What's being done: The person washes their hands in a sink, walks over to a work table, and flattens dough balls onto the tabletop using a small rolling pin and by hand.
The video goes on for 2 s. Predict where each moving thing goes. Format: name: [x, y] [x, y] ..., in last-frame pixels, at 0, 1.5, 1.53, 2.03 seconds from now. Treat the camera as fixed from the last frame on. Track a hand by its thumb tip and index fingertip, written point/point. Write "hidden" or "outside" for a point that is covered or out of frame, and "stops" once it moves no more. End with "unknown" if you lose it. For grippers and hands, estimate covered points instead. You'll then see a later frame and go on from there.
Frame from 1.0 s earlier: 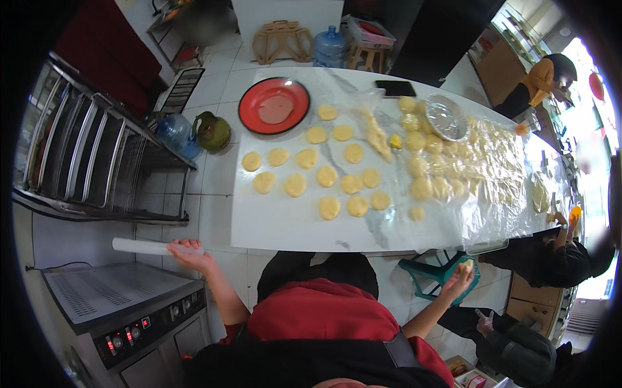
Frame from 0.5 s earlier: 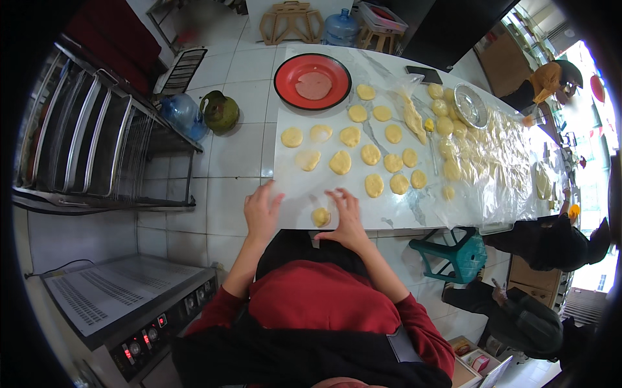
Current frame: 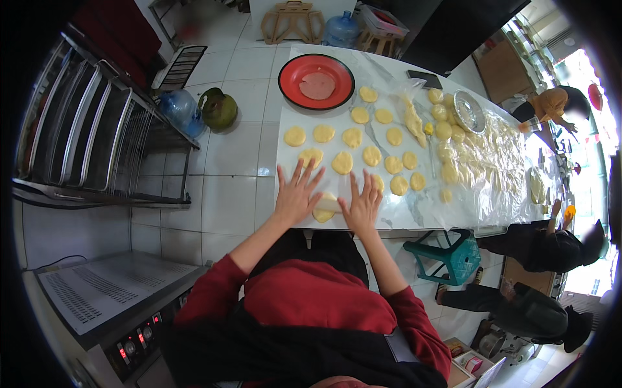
white rolling pin: [324, 201] [224, 184] [224, 186] hidden
yellow dough piece: [324, 210] [374, 158] [371, 158] [374, 141]
left hand: [322, 194]/[322, 167] [204, 207]/[196, 199] [204, 209]/[195, 201] unknown
right hand: [341, 197]/[354, 175] [368, 150]/[376, 134] [366, 150]/[374, 133] [359, 141]/[379, 121]

